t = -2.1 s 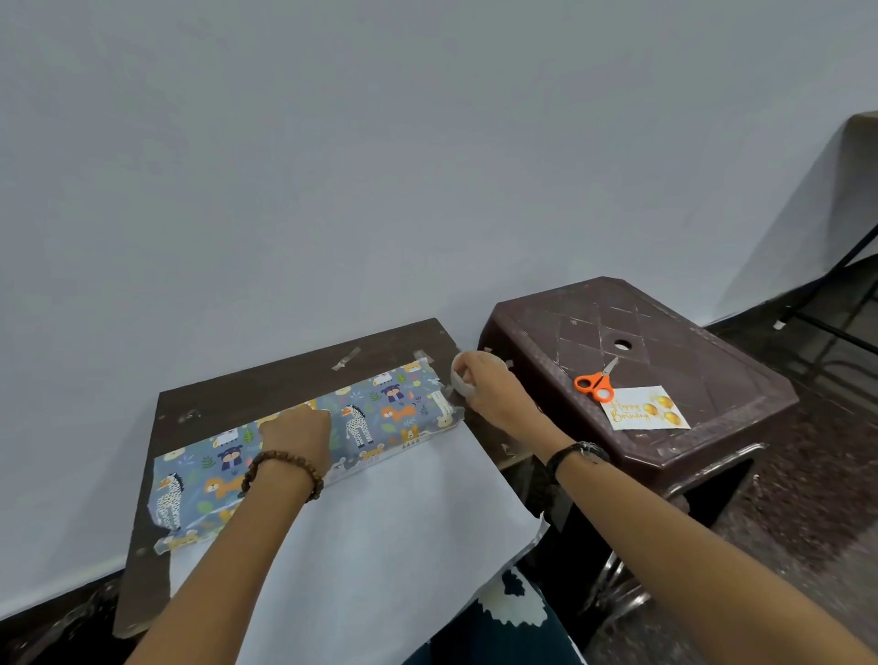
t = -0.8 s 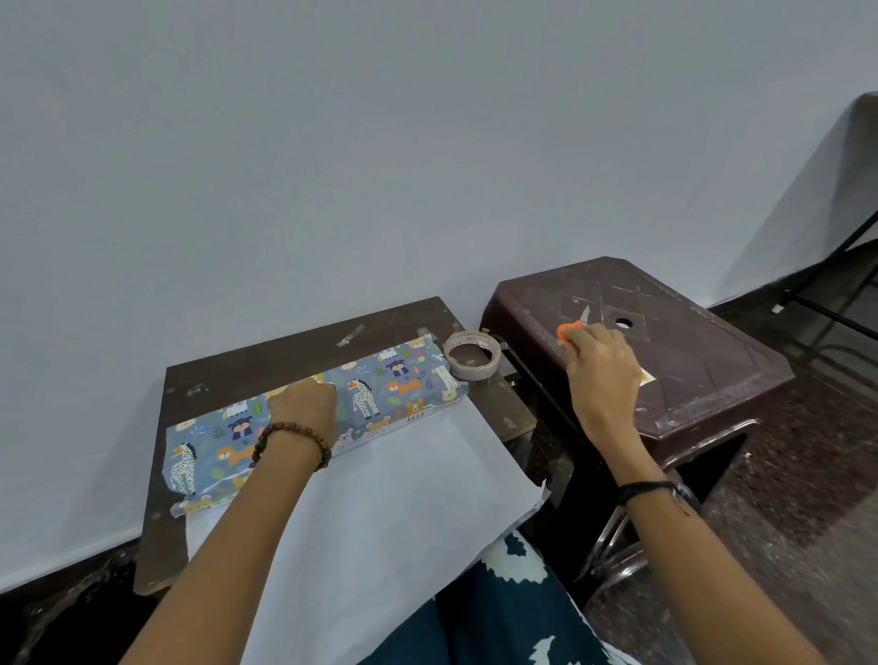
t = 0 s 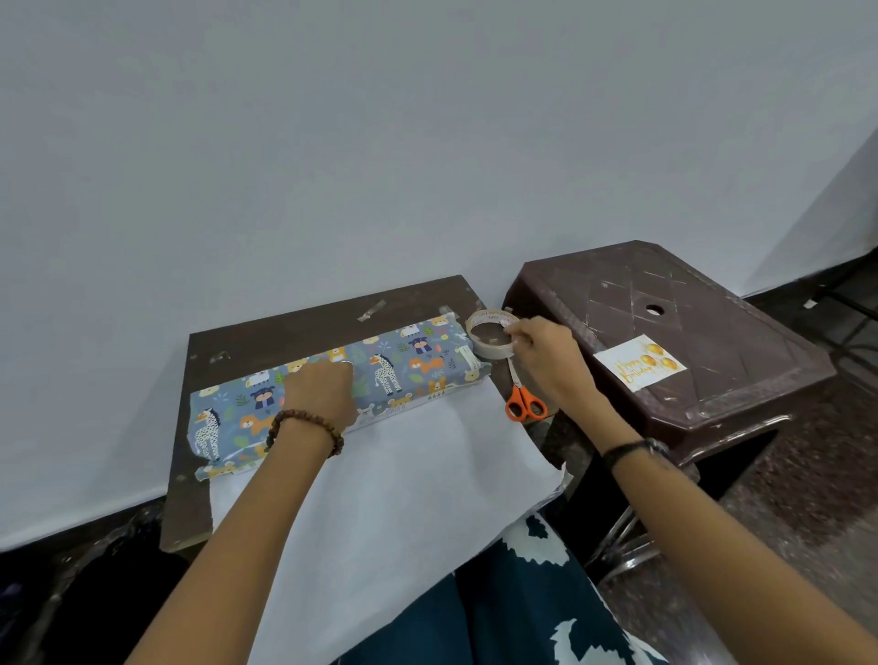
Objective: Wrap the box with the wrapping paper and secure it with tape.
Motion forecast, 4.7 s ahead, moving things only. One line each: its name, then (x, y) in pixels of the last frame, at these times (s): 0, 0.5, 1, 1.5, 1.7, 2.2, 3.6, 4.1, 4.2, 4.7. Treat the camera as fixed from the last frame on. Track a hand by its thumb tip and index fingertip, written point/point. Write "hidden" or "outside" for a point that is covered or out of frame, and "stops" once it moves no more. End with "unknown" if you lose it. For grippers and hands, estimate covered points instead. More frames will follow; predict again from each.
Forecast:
box in blue animal-print wrapping paper: (343, 385) (341, 387) (338, 388) (335, 387) (341, 383) (344, 384) (347, 386) (340, 399) (342, 398) (368, 420)
left hand: (338, 388)/(340, 373) (351, 400)/(341, 365) (355, 403)/(340, 363) (352, 414)/(339, 369) (355, 413)/(339, 369) (351, 409)/(337, 362) (382, 448)/(354, 381) (431, 547)/(429, 541) (440, 533)/(428, 524) (390, 404)/(379, 404)
right hand: (522, 339)/(510, 329) (510, 368)/(506, 363) (498, 342)/(492, 341) (421, 372)/(421, 373) (371, 427)/(376, 422) (370, 408)/(375, 411) (385, 378)/(380, 367) (415, 382)/(409, 381) (422, 387)/(414, 384) (429, 427)/(423, 390)

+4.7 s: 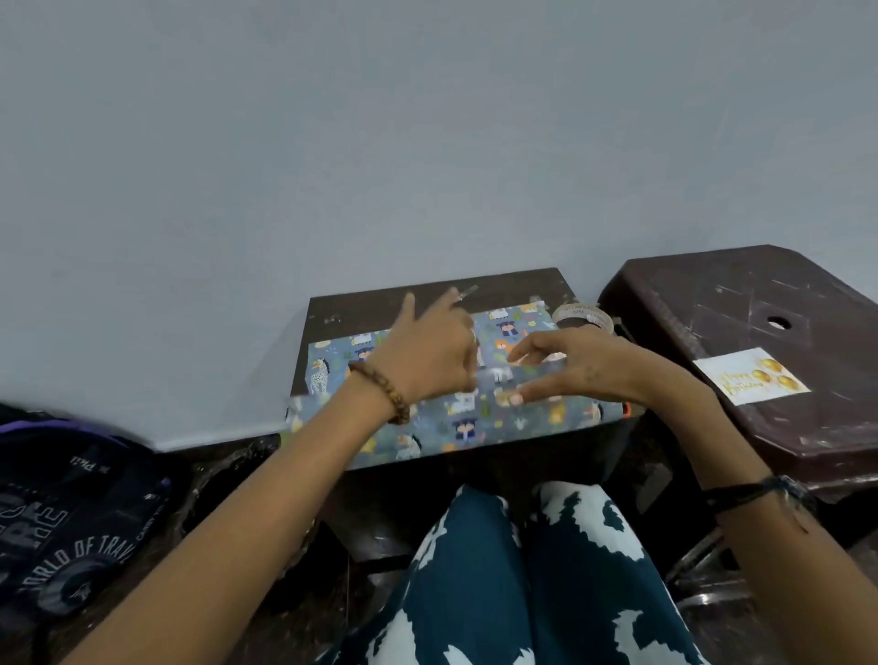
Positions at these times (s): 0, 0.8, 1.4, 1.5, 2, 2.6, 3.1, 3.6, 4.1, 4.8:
box in blue animal-print wrapping paper: (453, 383) (440, 340) (427, 313) (431, 320) (453, 324) (466, 320) (481, 346) (482, 329) (485, 322) (477, 317)
left hand: (474, 372)/(463, 371) (439, 388)/(411, 384) (423, 314)/(406, 328) (421, 324)/(416, 329) (383, 340)/(425, 337) (425, 366)/(429, 353) (422, 380)/(434, 365) (419, 381)/(400, 338) (420, 392)/(408, 349) (434, 291)/(441, 307)
right hand: (508, 397)/(505, 364) (464, 304)/(487, 302) (457, 281)/(478, 300) (461, 287)/(469, 305) (493, 313)/(488, 313) (520, 323)/(527, 313) (523, 315)/(537, 311) (514, 280)/(519, 279) (516, 267)/(522, 265) (448, 374)/(430, 372)

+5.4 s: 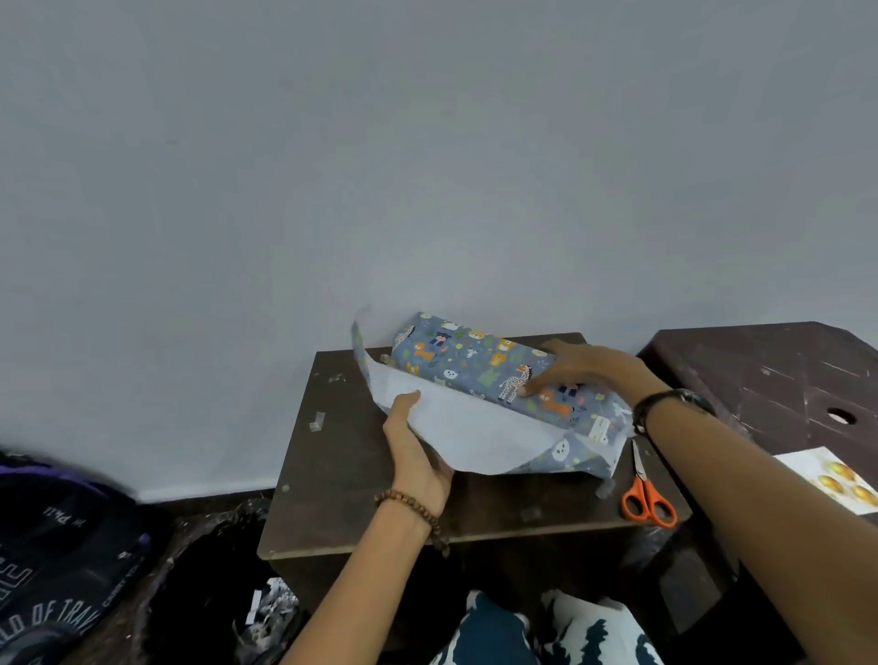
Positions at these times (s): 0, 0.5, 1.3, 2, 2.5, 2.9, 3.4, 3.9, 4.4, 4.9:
box in blue animal-print wrapping paper: (494, 396) (492, 385) (441, 442) (437, 442) (467, 451) (434, 457) (437, 492) (439, 509) (438, 524) (442, 519)
roll of clear tape: hidden hidden (545, 446) (562, 412) (572, 419) stops
left hand: (426, 390)/(442, 388) (428, 389)/(454, 374) (429, 426)/(401, 427) (417, 412)/(398, 412) (441, 428)/(451, 427) (431, 364)/(430, 379) (453, 422)/(463, 413) (466, 442)/(470, 444) (447, 475)/(460, 436) (448, 467)/(448, 434)
right hand: (515, 392)/(538, 348) (501, 392)/(526, 359) (506, 445)/(531, 437) (571, 423)/(562, 406) (486, 408)/(485, 406) (458, 447)/(470, 430) (444, 531)/(436, 548) (493, 513)/(487, 543) (488, 510)/(549, 463) (463, 481)/(478, 440)

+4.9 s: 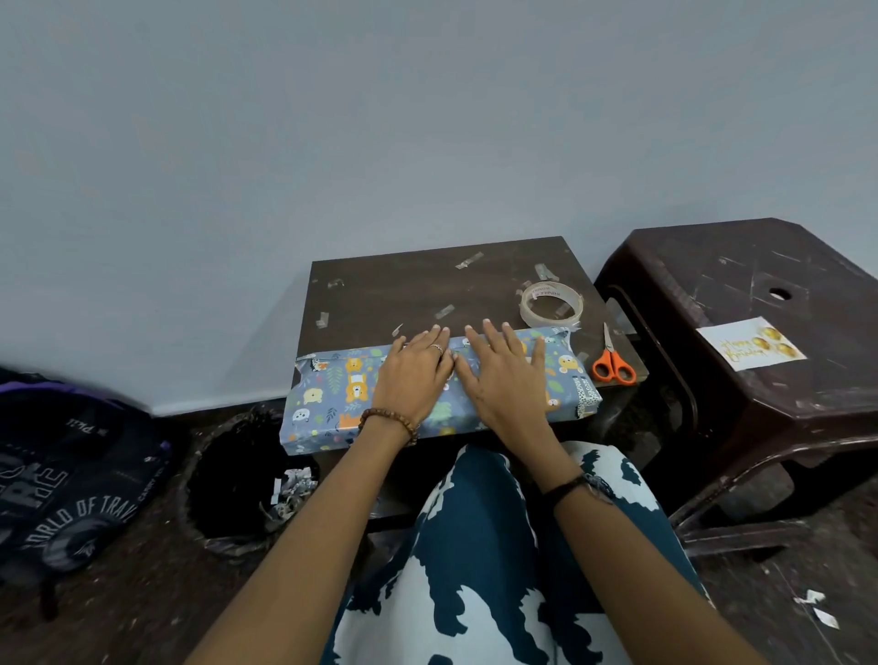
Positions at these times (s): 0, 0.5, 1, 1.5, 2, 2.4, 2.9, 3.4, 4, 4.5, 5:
left hand: (445, 345)/(444, 320) (451, 367)/(443, 328) (444, 360)/(430, 325) (452, 365)/(420, 314) (454, 367)/(427, 332) (449, 357)/(435, 344) stops
right hand: (459, 355)/(470, 324) (463, 350)/(466, 331) (464, 346)/(470, 311) (481, 383)/(469, 358) (470, 368)/(457, 359) (475, 339)/(460, 332) (532, 304)/(525, 314) (524, 304)/(542, 282) (534, 307)/(531, 311) (544, 300)/(533, 291) (513, 309)/(532, 317)

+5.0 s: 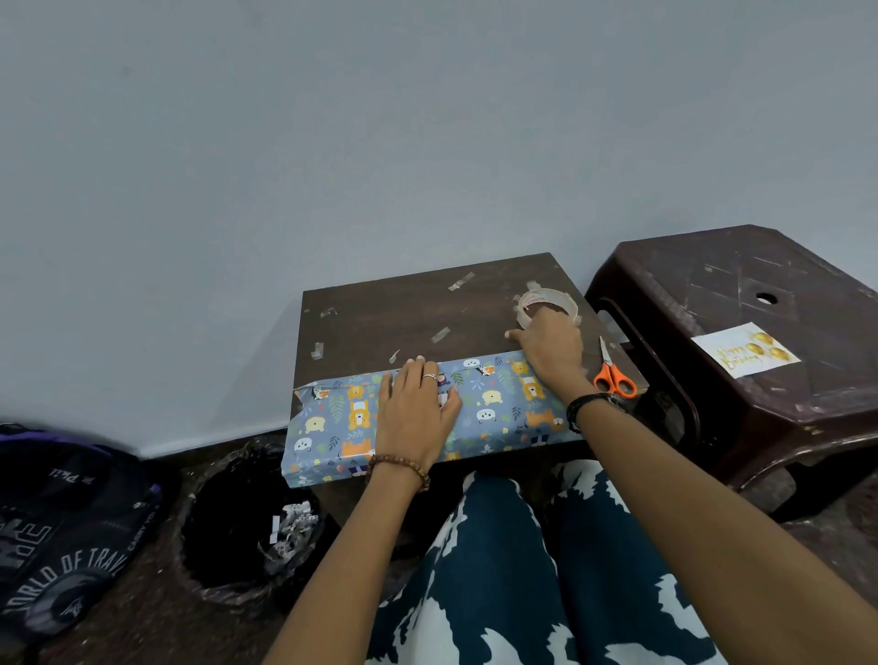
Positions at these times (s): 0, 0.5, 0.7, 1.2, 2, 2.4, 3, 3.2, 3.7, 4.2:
roll of clear tape: (547, 308) (550, 309) (547, 310) (532, 307) (566, 319) stops
left hand: (449, 384)/(435, 369) (452, 385)/(434, 374) (452, 386)/(434, 373) (452, 388)/(435, 373) (449, 384)/(433, 365) (450, 382)/(429, 357) (448, 383)/(438, 358) (452, 380)/(431, 354) (443, 388)/(426, 349) (445, 388)/(435, 346)
right hand: (510, 328)/(529, 336) (537, 337)/(541, 343) (525, 341)/(525, 346) (520, 333)/(510, 337) (475, 341)/(476, 324) (461, 362)/(457, 361) (454, 365)/(448, 363) (456, 371)/(448, 370) (465, 404)/(454, 378) (484, 410)/(460, 369)

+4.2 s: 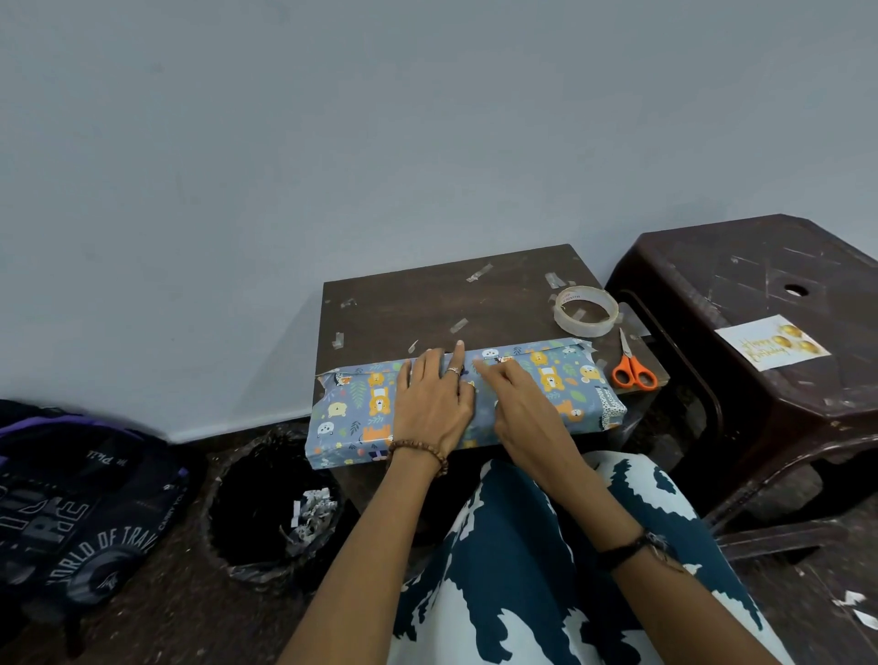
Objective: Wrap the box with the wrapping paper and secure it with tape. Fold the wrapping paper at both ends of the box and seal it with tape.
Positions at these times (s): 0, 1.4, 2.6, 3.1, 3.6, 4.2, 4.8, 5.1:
box in blue animal-print wrapping paper: (464, 400) (462, 402) (454, 341) (459, 344) stops
left hand: (465, 377)/(455, 336) (461, 383)/(444, 337) (431, 323)/(406, 310) (482, 412)/(451, 369) (476, 427)/(471, 378) (498, 430)/(489, 390) (464, 428)/(438, 381) (454, 436)/(435, 384)
right hand: (503, 399)/(479, 359) (500, 441)/(457, 351) (533, 372)/(518, 356) (504, 429)/(508, 356) (547, 398)/(515, 366) (572, 339)/(561, 317) (521, 409)/(520, 377) (534, 407)/(521, 379)

